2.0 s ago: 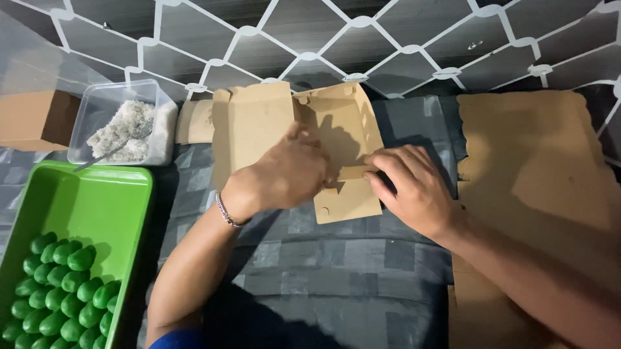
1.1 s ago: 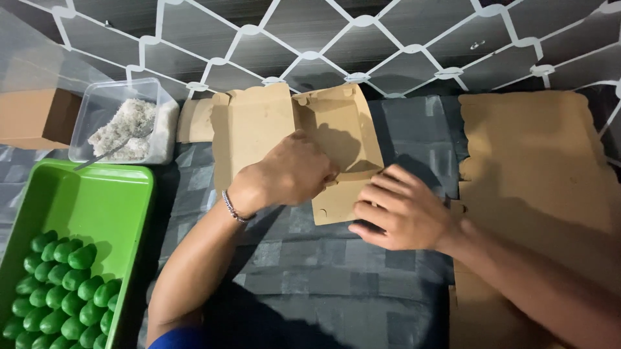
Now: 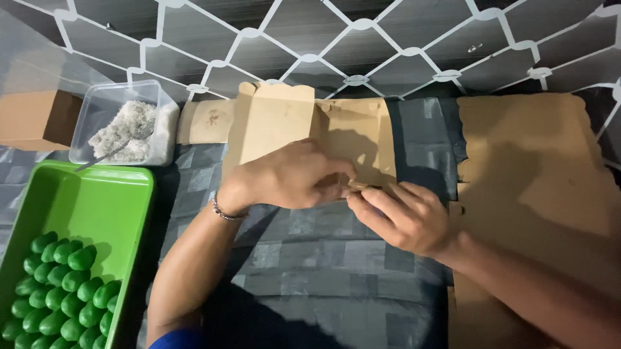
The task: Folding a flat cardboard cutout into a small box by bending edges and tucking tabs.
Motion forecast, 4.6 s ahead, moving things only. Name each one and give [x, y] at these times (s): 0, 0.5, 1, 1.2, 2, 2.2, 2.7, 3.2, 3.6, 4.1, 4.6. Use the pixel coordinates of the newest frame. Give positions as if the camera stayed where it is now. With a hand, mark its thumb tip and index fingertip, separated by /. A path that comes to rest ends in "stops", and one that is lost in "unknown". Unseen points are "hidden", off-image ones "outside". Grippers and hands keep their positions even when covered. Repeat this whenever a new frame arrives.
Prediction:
brown cardboard box with scalloped lid: [312, 143] [294, 137] [292, 138] [294, 145] [297, 150] [298, 150] [297, 150] [298, 151] [298, 150] [293, 149] [290, 149]
left hand: [343, 190]/[338, 196] [337, 182]/[326, 181] [355, 171]/[358, 173] [355, 170]/[356, 178] [359, 173]/[367, 180] [361, 174]/[371, 179] [358, 172]/[368, 178] [363, 175]/[374, 178] [360, 173]/[370, 180] [359, 170]/[368, 174] [360, 177]/[362, 187]
right hand: [357, 194]/[349, 196] [363, 191]/[356, 194] [365, 179]/[370, 195] [371, 183]/[381, 204] [373, 191]/[389, 205] [371, 192]/[387, 206] [369, 195]/[384, 205] [371, 195]/[384, 206] [372, 192]/[386, 206] [366, 182]/[372, 191] [360, 187]/[361, 190]

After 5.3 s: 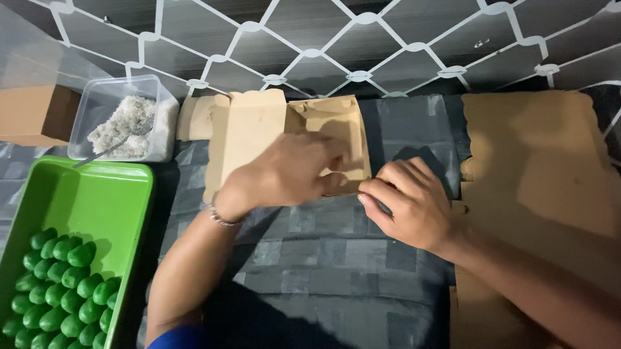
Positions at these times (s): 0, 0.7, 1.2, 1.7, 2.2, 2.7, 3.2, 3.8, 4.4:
brown cardboard box with scalloped lid: [289, 146] [310, 156] [324, 158] [338, 142] [347, 146] [352, 154] [351, 155] [347, 148] [342, 144]
left hand: [342, 178]/[336, 174] [344, 183]/[352, 178] [347, 189]/[362, 183] [348, 167]/[353, 162] [364, 180]/[374, 172] [361, 186]/[369, 180] [362, 183]/[365, 182] [356, 178]/[358, 176] [351, 176]/[366, 162]
right hand: [360, 190]/[362, 191] [360, 190]/[357, 196] [361, 192]/[364, 197] [361, 197]/[367, 206] [371, 207]/[370, 208] [376, 211]/[375, 216] [373, 214]/[377, 224] [365, 214]/[360, 214] [361, 204]/[357, 205]

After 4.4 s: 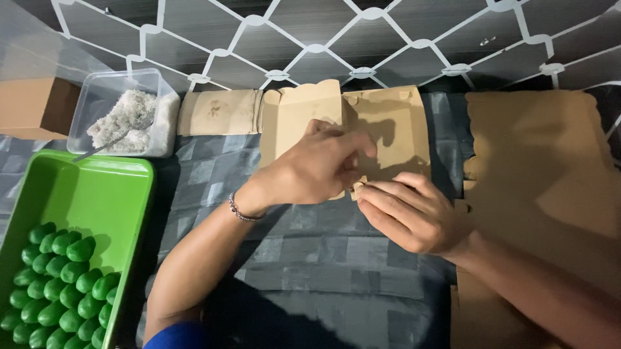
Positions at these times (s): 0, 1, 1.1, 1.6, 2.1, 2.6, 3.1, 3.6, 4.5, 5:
brown cardboard box with scalloped lid: [344, 141] [343, 139] [343, 139] [344, 137] [345, 141] [343, 147] [346, 144] [338, 127] [354, 122] [365, 133]
left hand: [353, 174]/[368, 160] [355, 166]/[368, 163] [357, 170]/[369, 158] [358, 175]/[381, 142] [354, 167]/[382, 141] [354, 189]/[371, 165] [354, 200]/[378, 175] [329, 189]/[360, 167] [287, 142]/[285, 149] [327, 186]/[322, 182]
right hand: [363, 201]/[360, 203] [362, 191]/[360, 197] [362, 189]/[361, 196] [364, 186]/[368, 196] [365, 179]/[373, 182] [362, 194]/[362, 201] [364, 187]/[371, 193] [365, 190]/[373, 184] [405, 173]/[384, 165] [360, 187]/[362, 188]

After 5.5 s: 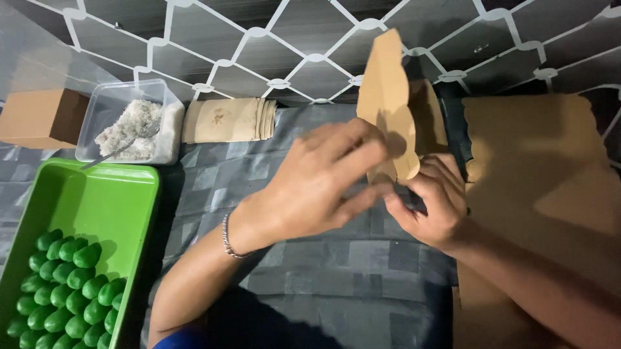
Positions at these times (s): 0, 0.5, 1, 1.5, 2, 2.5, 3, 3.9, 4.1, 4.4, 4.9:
brown cardboard box with scalloped lid: [400, 121] [408, 126] [410, 124] [414, 122] [411, 124] [419, 122] [420, 121] [410, 119] [413, 119] [412, 116] [373, 117]
left hand: [392, 180]/[379, 163] [385, 163]/[390, 161] [391, 167]/[391, 149] [390, 160]/[392, 141] [392, 159]/[398, 133] [392, 163]/[410, 120] [395, 160]/[412, 117] [386, 152]/[402, 130] [390, 154]/[404, 132] [391, 155]/[405, 132] [365, 165]/[398, 126]
right hand: [387, 186]/[402, 181] [411, 170]/[410, 162] [420, 163]/[408, 163] [406, 171]/[412, 160] [407, 166]/[416, 154] [412, 171]/[422, 160] [407, 171]/[417, 163] [406, 167]/[407, 159] [400, 169]/[409, 161] [404, 166]/[401, 156] [412, 161]/[395, 155]

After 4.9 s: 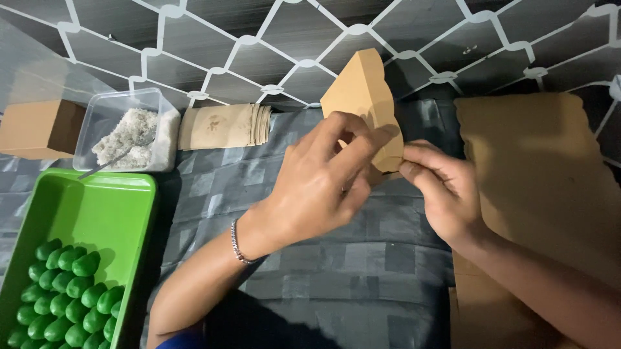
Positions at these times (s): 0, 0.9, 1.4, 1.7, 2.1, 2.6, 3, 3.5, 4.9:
brown cardboard box with scalloped lid: [363, 121] [340, 175] [377, 160] [353, 156] [357, 152] [361, 145] [374, 140] [367, 135] [365, 125]
left hand: [355, 169]/[386, 131] [295, 116]/[296, 50] [363, 156]/[362, 152] [399, 204]/[405, 179] [391, 180]/[405, 174] [407, 187]/[412, 188] [398, 185]/[409, 189] [386, 174]/[397, 168] [390, 172]/[400, 169]
right hand: [404, 164]/[388, 158] [412, 170]/[442, 115] [410, 177]/[444, 133] [373, 211]/[415, 148] [396, 211]/[412, 207] [381, 205]/[414, 218] [397, 195]/[422, 211] [408, 190]/[425, 182] [399, 172]/[412, 173]

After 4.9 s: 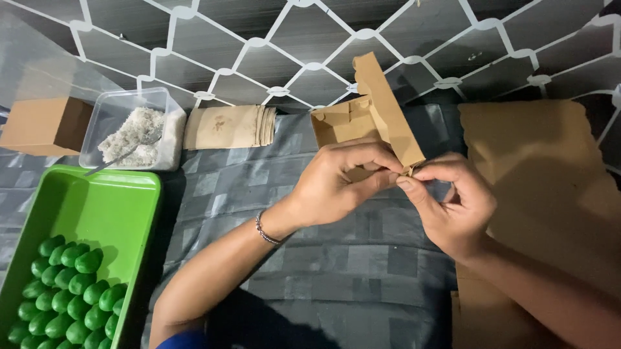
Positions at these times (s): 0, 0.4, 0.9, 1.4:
brown cardboard box with scalloped lid: [371, 128] [365, 135] [360, 134] [365, 139]
left hand: [395, 174]/[406, 171] [391, 176]/[395, 175] [396, 185]/[395, 189] [393, 180]/[394, 172]
right hand: [403, 174]/[417, 175] [396, 186]/[409, 182] [392, 200]/[408, 190] [393, 193]/[412, 189]

